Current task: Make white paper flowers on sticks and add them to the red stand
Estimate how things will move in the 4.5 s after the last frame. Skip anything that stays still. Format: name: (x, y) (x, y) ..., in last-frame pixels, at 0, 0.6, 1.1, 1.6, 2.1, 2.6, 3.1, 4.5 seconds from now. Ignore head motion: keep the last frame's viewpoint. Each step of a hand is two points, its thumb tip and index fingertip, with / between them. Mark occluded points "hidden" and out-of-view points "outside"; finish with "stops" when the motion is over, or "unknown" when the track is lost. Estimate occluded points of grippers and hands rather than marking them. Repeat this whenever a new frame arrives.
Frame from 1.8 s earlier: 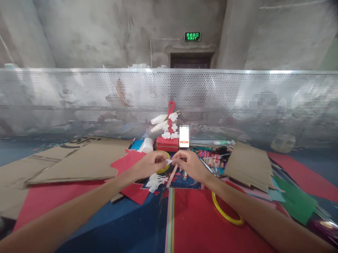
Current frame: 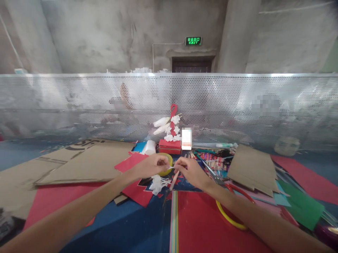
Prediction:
thin white twisted paper stick: (172, 167) (169, 167) (171, 170) (167, 166) (169, 171) (171, 170) (171, 170) (167, 176)
left hand: (172, 167)/(168, 170) (168, 167)/(165, 171) (169, 169)/(167, 172) (163, 165)/(160, 167) (166, 168)/(164, 170) (168, 169)/(167, 171) (167, 169)/(165, 171) (159, 176)/(160, 178)
right hand: (175, 166)/(175, 170) (174, 167)/(174, 168) (175, 164)/(179, 176) (172, 173)/(171, 170) (173, 174)/(173, 174) (175, 171)/(175, 174) (175, 168)/(179, 180) (172, 174)/(175, 185)

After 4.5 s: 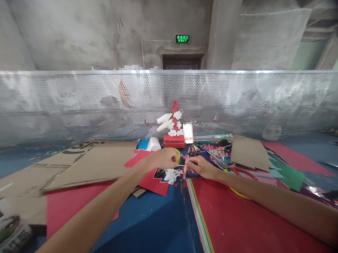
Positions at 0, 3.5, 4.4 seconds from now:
white tissue roll: (154, 145) (153, 141) (188, 142)
left hand: (174, 166)/(175, 168) (149, 143)/(152, 145) (193, 159)/(195, 149)
right hand: (185, 163)/(188, 172) (186, 158)/(186, 162) (189, 149)/(187, 142)

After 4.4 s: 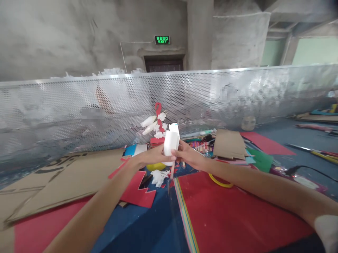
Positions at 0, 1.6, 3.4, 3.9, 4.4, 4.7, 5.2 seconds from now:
white tissue roll: (171, 144) (155, 147) (107, 136) (132, 154) (132, 157) (136, 151) (135, 153)
white tissue sheet: hidden (174, 148) (182, 139) (175, 148) (175, 147) (173, 157) (172, 163)
left hand: (175, 160)/(178, 149) (159, 145)/(158, 134) (109, 126)/(110, 126) (137, 148)/(131, 145) (136, 155)/(135, 147) (137, 152)/(136, 146) (144, 143)/(145, 141)
right hand: (171, 151)/(171, 144) (176, 146)/(173, 142) (184, 137)/(182, 135) (178, 146)/(175, 143) (178, 147)/(176, 144) (176, 155)/(173, 152) (173, 159)/(171, 155)

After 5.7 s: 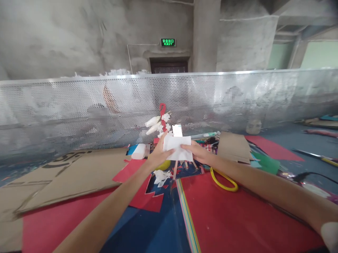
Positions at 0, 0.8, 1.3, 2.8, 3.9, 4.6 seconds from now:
white tissue sheet: (177, 148) (172, 147) (170, 144) (168, 144) hidden (151, 145)
scissors with yellow and red handles: (216, 171) (216, 171) (216, 171) (216, 171) (211, 152) (203, 161)
left hand: (176, 149)/(169, 132) (167, 146)/(165, 139) (165, 143)/(165, 140) (170, 147)/(171, 141) unknown
right hand: (180, 147)/(178, 143) (180, 152)/(176, 145) (179, 148)/(176, 148) (215, 174)/(210, 163) (210, 157)/(211, 151) (193, 163)/(197, 162)

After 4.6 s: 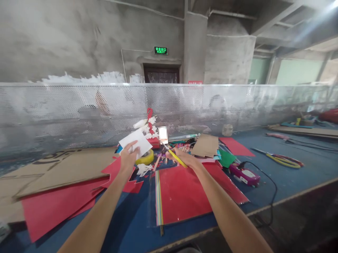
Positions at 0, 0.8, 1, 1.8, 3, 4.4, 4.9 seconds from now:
scissors with yellow and red handles: (173, 155) (168, 158) (168, 157) (168, 157) (165, 157) stops
right hand: (165, 156)/(170, 156) (165, 159)/(168, 165) (164, 160)/(169, 165) (163, 160)/(168, 163) (161, 158)/(165, 162) (160, 156)/(163, 160) (159, 154)/(163, 158)

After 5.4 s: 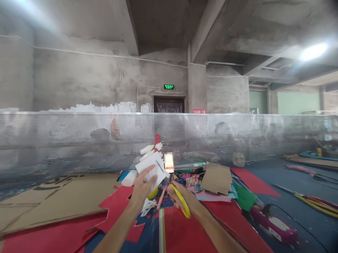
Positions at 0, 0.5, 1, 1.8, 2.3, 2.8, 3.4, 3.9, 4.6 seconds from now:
white tissue sheet: (152, 170) (153, 171) (154, 173) (156, 175) (158, 176) (163, 182) (170, 188) (190, 187) (191, 193)
scissors with yellow and red handles: (172, 187) (174, 188) (176, 189) (177, 188) (178, 185) (186, 184) (193, 208) stops
left hand: (157, 175)/(154, 166) (160, 177)/(156, 167) (161, 178)/(157, 167) (164, 181)/(161, 170) (166, 183)/(164, 172) unknown
right hand: (168, 187)/(170, 193) (166, 188)/(170, 192) (169, 187)/(172, 194) (170, 185)/(174, 192) (172, 182)/(176, 191) (178, 182)/(184, 185) (180, 182)/(182, 188) (195, 183)/(193, 178) (173, 196)/(170, 196)

